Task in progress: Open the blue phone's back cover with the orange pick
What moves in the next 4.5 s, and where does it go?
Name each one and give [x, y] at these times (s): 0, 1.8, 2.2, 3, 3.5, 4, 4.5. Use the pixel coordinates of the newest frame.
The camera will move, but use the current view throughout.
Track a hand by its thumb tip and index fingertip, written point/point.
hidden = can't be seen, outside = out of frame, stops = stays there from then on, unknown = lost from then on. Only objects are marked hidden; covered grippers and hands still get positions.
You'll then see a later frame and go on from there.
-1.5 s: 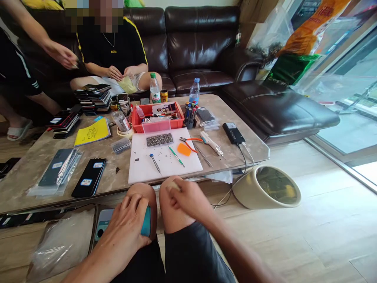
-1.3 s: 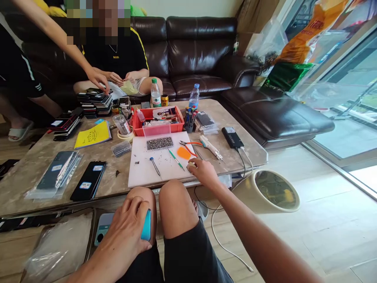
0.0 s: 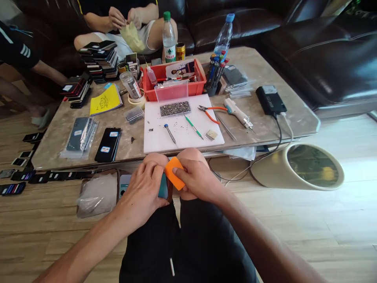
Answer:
orange pick: [175, 172] hidden [177, 204] [187, 186] [185, 168] [186, 171] [181, 173]
left hand: [162, 199]/[162, 178] [158, 203]/[158, 172] [159, 200]/[158, 169] [157, 194]/[149, 170] [152, 194]/[154, 175] [153, 193]/[155, 177] [151, 195]/[153, 172]

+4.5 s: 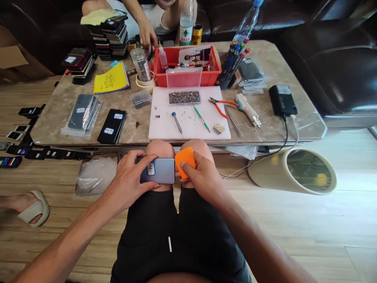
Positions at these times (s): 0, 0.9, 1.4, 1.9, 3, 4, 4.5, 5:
blue phone: [158, 171] [163, 169] [164, 170] [165, 170] [150, 170] [154, 170] [158, 172] [152, 171]
orange pick: [185, 162] [181, 160] [180, 162] [181, 161] [176, 162] [172, 180] [179, 176] [170, 150]
left hand: [153, 180]/[157, 158] [159, 179]/[171, 157] [160, 178]/[173, 157] [167, 180]/[172, 161] [144, 182]/[142, 157] [148, 177]/[140, 163] [151, 177]/[146, 171] [153, 156]/[151, 162]
right hand: [182, 164]/[181, 164] [177, 160]/[176, 160] [178, 162]/[178, 164] [180, 162]/[179, 162] [174, 164]/[178, 169] [168, 181]/[168, 185] [168, 176]/[170, 180] [168, 148]/[162, 157]

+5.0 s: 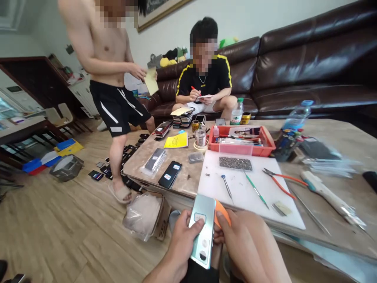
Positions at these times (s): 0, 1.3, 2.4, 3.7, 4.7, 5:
blue phone: [202, 230] [195, 221] [197, 223] [193, 224] stops
orange pick: [221, 214] [215, 209] [218, 212] [215, 222] [215, 228] [214, 229]
left hand: [207, 214]/[200, 218] [201, 219]/[198, 209] [202, 214]/[199, 209] [198, 219]/[195, 209] stops
right hand: [219, 210]/[211, 217] [207, 198]/[211, 207] [216, 205]/[214, 217] [201, 216]/[217, 231] [201, 223]/[216, 240] [203, 227]/[217, 243]

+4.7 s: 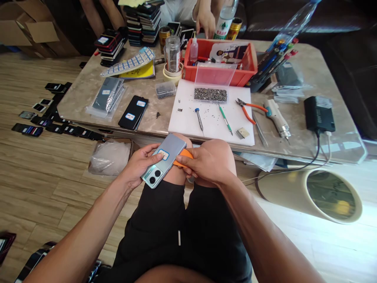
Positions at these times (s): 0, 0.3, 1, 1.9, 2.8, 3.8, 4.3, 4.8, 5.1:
blue phone: [164, 160] [164, 161] [168, 159] [172, 159] [173, 162] [177, 150] [181, 155] [174, 169] [179, 170]
orange pick: [184, 158] [183, 159] [187, 160] [183, 171] [181, 182] [188, 170] [199, 146] [202, 168] [201, 174]
left hand: [167, 154]/[164, 147] [167, 155]/[164, 147] [172, 154]/[168, 144] [177, 158]/[169, 147] [174, 155]/[168, 148] [184, 162]/[172, 141] [178, 169]/[183, 148] [158, 148]/[158, 139] [166, 136]/[164, 145]
right hand: [170, 157]/[185, 167] [172, 160]/[185, 170] [178, 158]/[186, 166] [174, 169]/[181, 180] [171, 182]/[171, 192] [181, 169]/[186, 177] [195, 140]/[198, 152] [198, 154]/[198, 163] [199, 155]/[203, 173]

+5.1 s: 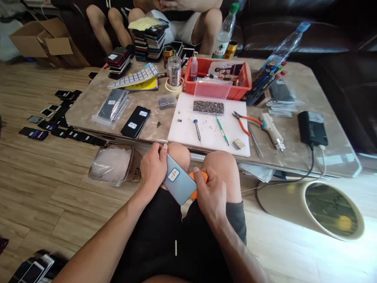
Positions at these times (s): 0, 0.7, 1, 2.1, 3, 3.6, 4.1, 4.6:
blue phone: [177, 178] [180, 185] [170, 183] [177, 171] [178, 174] [176, 175] [178, 178] [176, 176]
orange pick: [197, 183] [180, 151] [182, 155] [194, 158] [195, 168] [192, 163] [192, 162] [186, 158]
left hand: [165, 146]/[163, 154] [171, 150]/[169, 159] [166, 138]/[171, 143] [177, 182]/[181, 158] [179, 182]/[172, 160] stops
right hand: [195, 165]/[199, 183] [178, 142]/[182, 152] [178, 146]/[182, 156] [190, 148]/[194, 158] [194, 153]/[197, 167] [187, 153]/[191, 162] [189, 153]/[194, 164] [184, 150]/[188, 158]

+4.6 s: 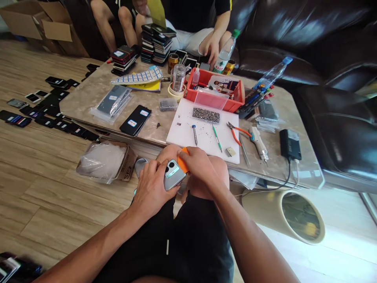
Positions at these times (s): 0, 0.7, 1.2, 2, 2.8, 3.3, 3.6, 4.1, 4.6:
blue phone: [171, 176] [173, 177] [174, 175] [174, 175] [172, 175] [168, 173] [163, 186] stops
orange pick: [183, 160] [188, 161] [190, 162] [177, 148] [176, 146] [199, 160] [180, 194] stops
blue phone back cover: hidden hidden hidden hidden hidden [164, 168] [164, 166] [163, 160] [137, 183]
left hand: [173, 183]/[168, 162] [177, 183]/[171, 163] [177, 180]/[173, 165] [174, 181]/[174, 165] [165, 178]/[172, 164] [160, 173]/[167, 156] [160, 172]/[169, 151] [160, 162]/[169, 153] [158, 160]/[166, 151]
right hand: [182, 152]/[185, 160] [186, 153]/[189, 163] [192, 153]/[186, 153] [177, 143]/[171, 143] [178, 143]/[176, 143] [206, 157]/[199, 149] [177, 170]/[177, 182] [176, 170]/[172, 177] [176, 170]/[175, 179]

